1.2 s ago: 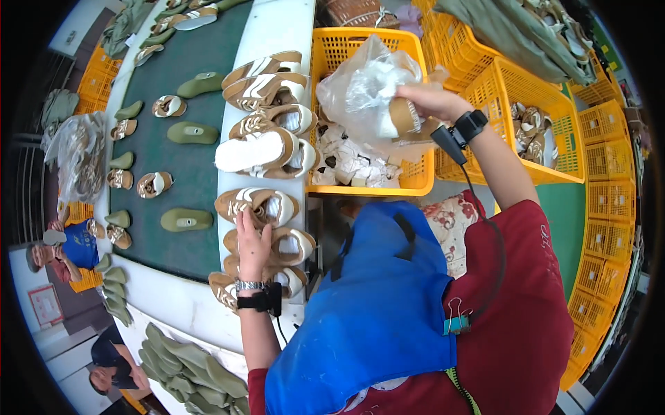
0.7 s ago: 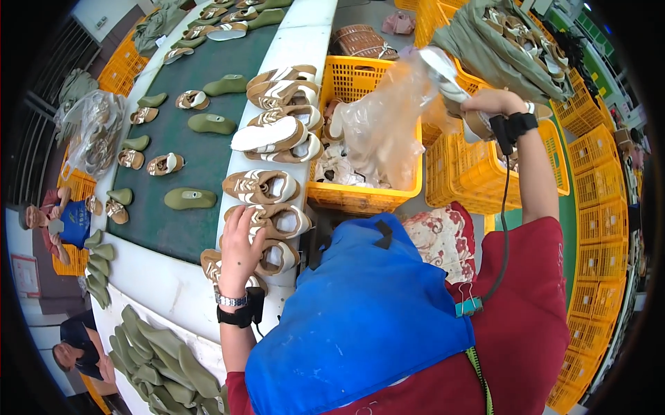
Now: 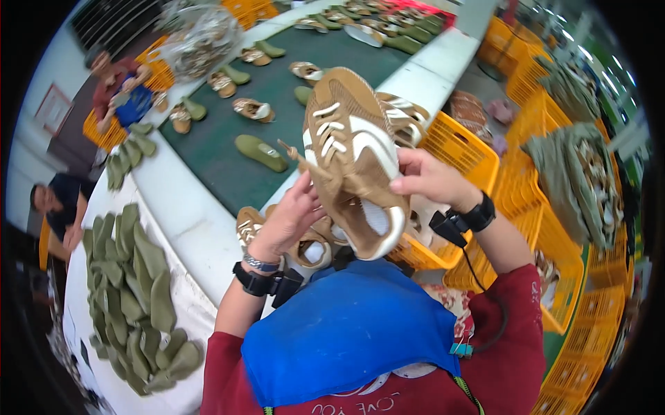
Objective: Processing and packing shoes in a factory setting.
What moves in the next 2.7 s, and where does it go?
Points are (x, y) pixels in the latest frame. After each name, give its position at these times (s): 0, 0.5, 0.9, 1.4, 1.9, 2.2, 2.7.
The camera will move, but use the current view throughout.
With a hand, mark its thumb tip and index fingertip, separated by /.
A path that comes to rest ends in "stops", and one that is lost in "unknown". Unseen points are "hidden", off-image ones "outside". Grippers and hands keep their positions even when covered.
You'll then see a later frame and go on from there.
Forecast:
tan sneaker with white stripes: (351, 161) (225, 224) (263, 206) (267, 221) (265, 209) (261, 213) (256, 195)
clear plastic bag: (434, 194) (390, 188) stops
left hand: (311, 195)/(322, 170) (216, 226)/(218, 213) (257, 222)/(240, 201) (235, 210)/(234, 210) (253, 217)/(246, 210) (227, 216)/(215, 205) (252, 222)/(255, 208)
right hand: (387, 191)/(366, 173) (330, 210)/(320, 194) (304, 216)/(291, 198) (276, 201)/(267, 191) (273, 212)/(262, 201) (280, 238)/(277, 233) (277, 190)/(275, 182)

